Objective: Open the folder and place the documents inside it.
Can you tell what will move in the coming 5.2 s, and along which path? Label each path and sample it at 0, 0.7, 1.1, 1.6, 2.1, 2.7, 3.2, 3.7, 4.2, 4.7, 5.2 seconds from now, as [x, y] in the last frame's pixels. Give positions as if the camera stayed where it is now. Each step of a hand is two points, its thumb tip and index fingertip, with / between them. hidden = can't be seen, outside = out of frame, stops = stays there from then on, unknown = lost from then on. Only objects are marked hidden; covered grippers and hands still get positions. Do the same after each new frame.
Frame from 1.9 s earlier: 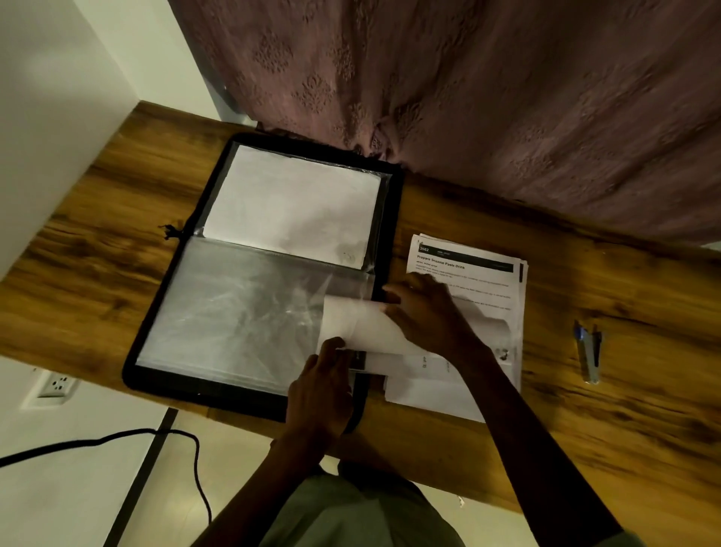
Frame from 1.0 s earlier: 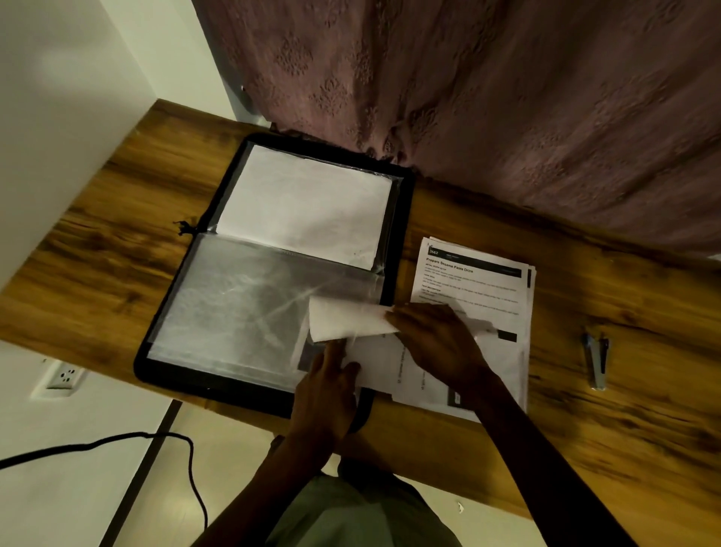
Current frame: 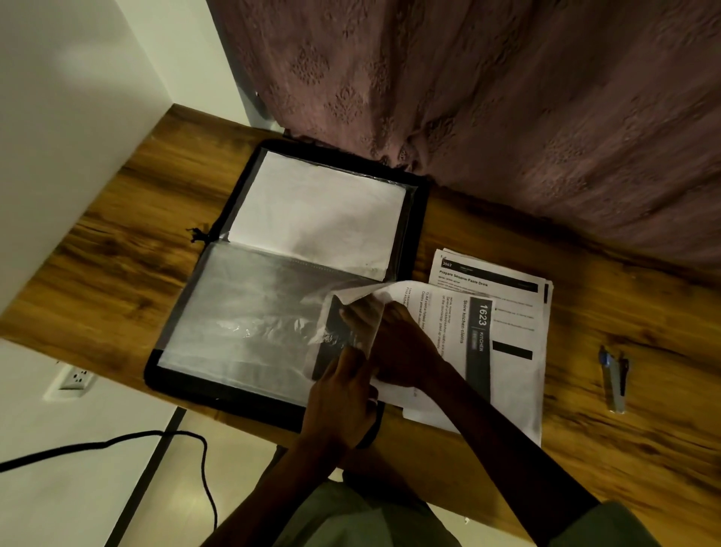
printed document numbered 1623: [403, 342] [407, 339] [402, 345] [401, 348] [322, 333] [275, 324] [274, 322] [274, 323] [272, 321] [270, 290] [311, 211]
clear plastic folder sleeve: [274, 325] [273, 325] [270, 322] [270, 323] [274, 325] [272, 325] [274, 325] [275, 325] [272, 322] [270, 290] [314, 211]
left hand: [379, 407]/[379, 371] [379, 411]/[381, 374] [375, 396]/[368, 370] [372, 387]/[365, 368] [373, 393]/[365, 383] [369, 394]/[361, 387] [370, 398]/[362, 385] [328, 419]/[327, 372] [292, 420]/[305, 371] [269, 340]/[286, 319] [262, 176]/[258, 143]
right hand: [359, 364]/[349, 310] [349, 339]/[350, 302] [465, 348]/[500, 337] [471, 346]/[479, 345] [403, 333]/[407, 324] [369, 338]/[369, 333] [361, 335]/[360, 335] [371, 335]/[362, 342] [362, 353]/[359, 346] [355, 325]/[360, 293] [387, 217]/[388, 225]

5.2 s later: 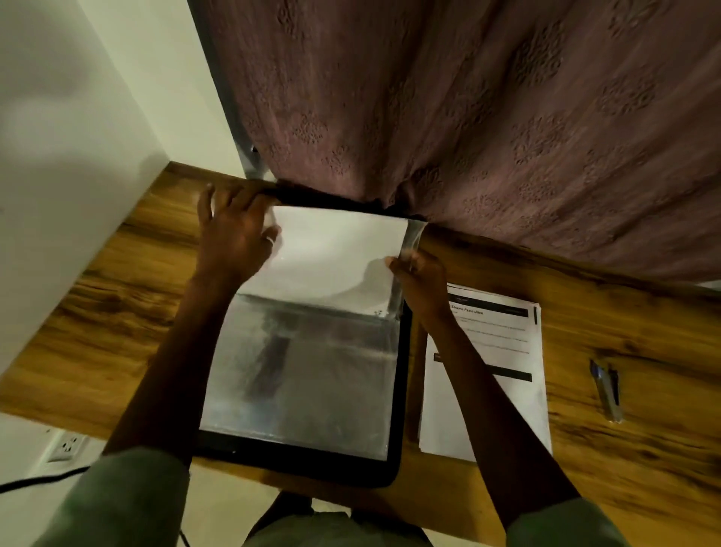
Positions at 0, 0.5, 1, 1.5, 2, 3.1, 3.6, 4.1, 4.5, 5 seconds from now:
half-blank printed document with thin dark bars: [487, 370] [487, 370] [487, 370] [487, 370] [483, 372] [468, 370] [460, 344] [453, 369] stops
left hand: [272, 228]/[268, 198] [321, 242]/[308, 202] [334, 260]/[319, 238] [398, 305]/[390, 293] [435, 346]/[429, 337] [420, 351]/[414, 344] [391, 355]/[387, 337] [391, 355]/[380, 343] [391, 360]/[385, 345] [383, 379]/[377, 372]
right hand: [389, 257]/[390, 264] [392, 251]/[396, 254] [395, 262]/[403, 257] [476, 337]/[483, 326] [464, 377]/[475, 352] [510, 300]/[496, 291] [531, 326]/[525, 318] [503, 343]/[526, 319] [422, 314]/[424, 286] [426, 316]/[417, 306]

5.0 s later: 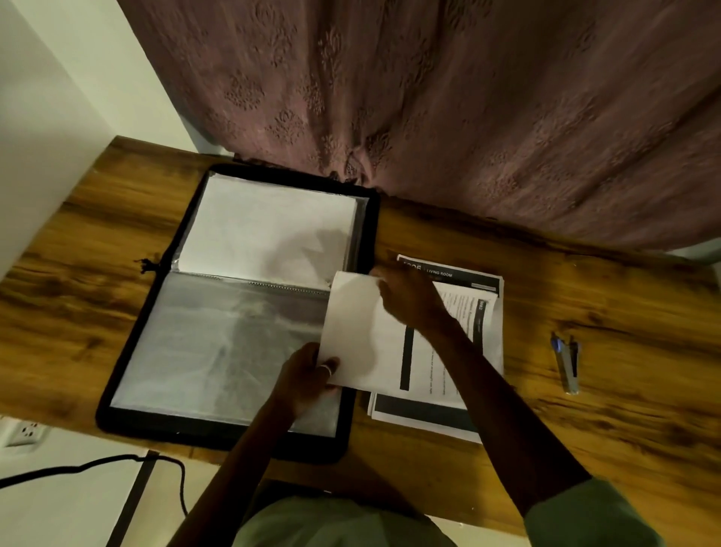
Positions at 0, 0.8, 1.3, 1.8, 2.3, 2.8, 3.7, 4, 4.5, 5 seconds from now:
half-blank printed document with thin dark bars: [406, 342] [408, 363] [421, 368] [434, 364] [441, 363] [441, 364] [441, 364] [433, 357] [414, 365] [390, 371]
left hand: [335, 357]/[331, 350] [333, 362]/[329, 356] [347, 364]/[345, 354] [336, 397]/[318, 382] [306, 393]/[315, 373] [319, 380]/[319, 360] [321, 368]/[325, 339] [313, 357]/[314, 354] [330, 378]/[309, 333] [345, 389]/[335, 352]
right hand: [380, 292]/[371, 282] [358, 386]/[357, 360] [380, 356]/[379, 330] [400, 343]/[398, 315] [407, 340]/[404, 312] [407, 341]/[404, 315] [405, 342]/[402, 313] [402, 330]/[401, 308] [370, 348]/[365, 327] [342, 353]/[342, 321]

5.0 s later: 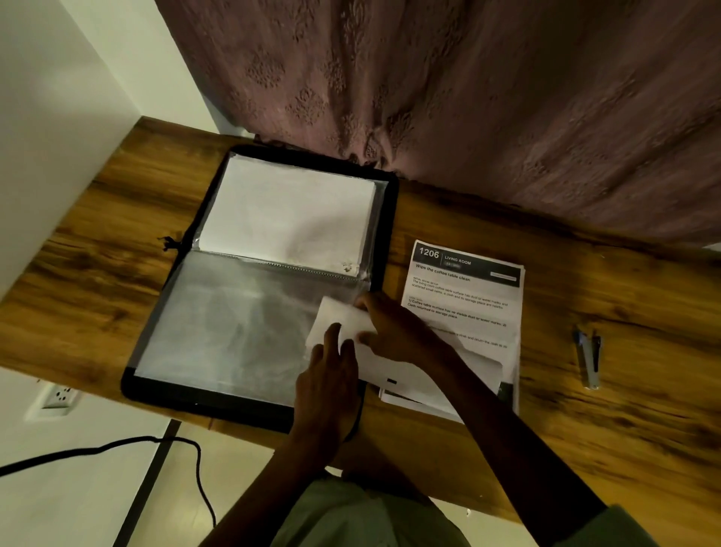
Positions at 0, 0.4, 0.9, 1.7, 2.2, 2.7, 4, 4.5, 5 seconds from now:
half-blank printed document with thin dark bars: [403, 355] [400, 349] [399, 349] [392, 346] stops
clear plastic folder sleeve: [255, 333] [255, 332] [253, 331] [252, 329] [253, 327] [253, 329] [246, 324] stops
left hand: [358, 371]/[349, 334] [362, 383]/[346, 354] [356, 393]/[341, 374] [344, 391]/[336, 374] [345, 393]/[342, 364] [345, 382]/[342, 359] [350, 391]/[341, 352] [343, 369]/[333, 353] [345, 366]/[334, 353]
right hand: [356, 335]/[357, 304] [360, 347]/[370, 310] [397, 310]/[389, 294] [371, 283]/[377, 282] [356, 278]/[377, 258] [337, 277]/[361, 258] [363, 405]/[360, 381] [475, 341]/[496, 358] [468, 344]/[468, 352]

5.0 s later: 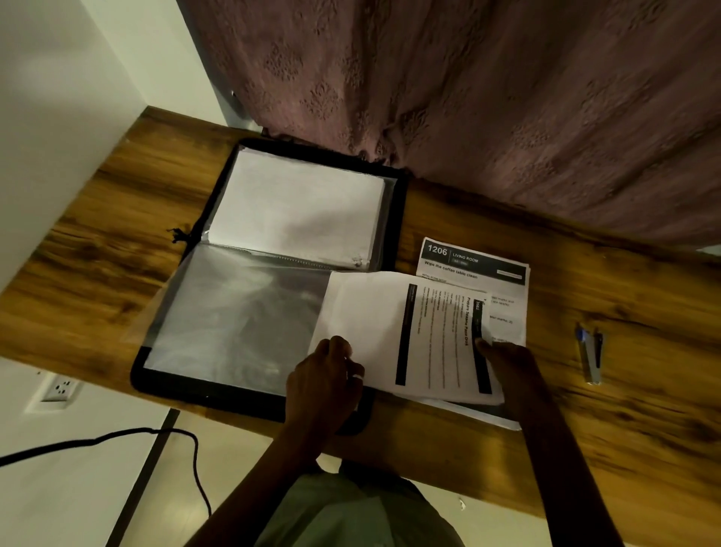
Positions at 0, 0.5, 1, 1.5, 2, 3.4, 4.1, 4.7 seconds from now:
half-blank printed document with thin dark bars: [404, 335] [358, 325] [353, 333] [285, 317] [255, 316] [250, 292] [270, 192] [295, 201]
clear plastic folder sleeve: [257, 318] [253, 315] [259, 321] [261, 319] [258, 318] [253, 292] [273, 193] [298, 202]
left hand: [358, 359]/[347, 347] [358, 354]/[347, 345] [365, 370]/[352, 355] [367, 373]/[353, 365] [361, 376]/[351, 359] [212, 352]/[223, 326] [215, 153]/[217, 131] [263, 180]/[249, 145]
right hand: [477, 339]/[476, 347] [427, 323]/[425, 314] [424, 331]/[421, 319] [364, 319]/[359, 318] [341, 320]/[341, 330] [337, 360]/[332, 340] [378, 167]/[368, 149] [367, 183]/[374, 153]

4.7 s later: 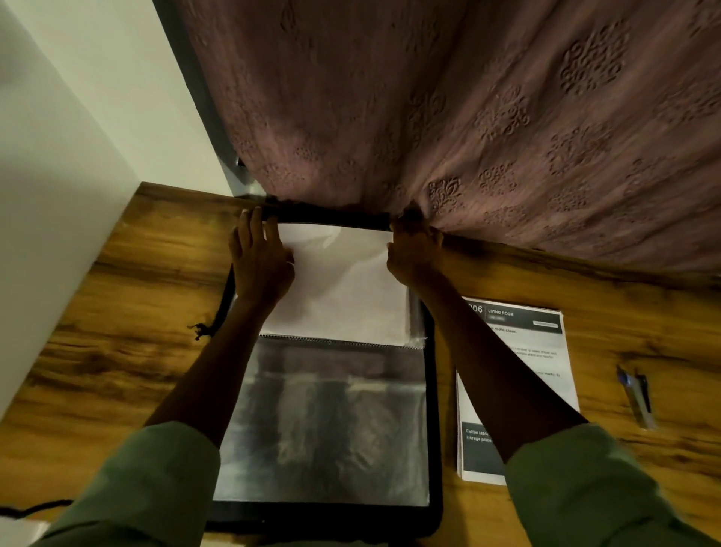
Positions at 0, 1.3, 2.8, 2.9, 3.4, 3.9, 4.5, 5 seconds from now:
printed document numbered 1206: [518, 386] [504, 391] [499, 384] [501, 381] [497, 379] [482, 401] [481, 397] [488, 398]
left hand: [285, 256]/[268, 222] [467, 353]/[452, 337] [466, 391]/[457, 389] [462, 393]/[451, 383] [449, 410]/[444, 385] [429, 417]/[420, 386] [432, 421]/[409, 381] [415, 438]/[420, 422]
right hand: [395, 248]/[397, 217] [496, 410]/[506, 385] [543, 303]/[528, 297] [549, 304]/[535, 297] [560, 338]/[558, 337] [535, 363]/[543, 341] [469, 336]/[464, 330] [471, 350]/[466, 341]

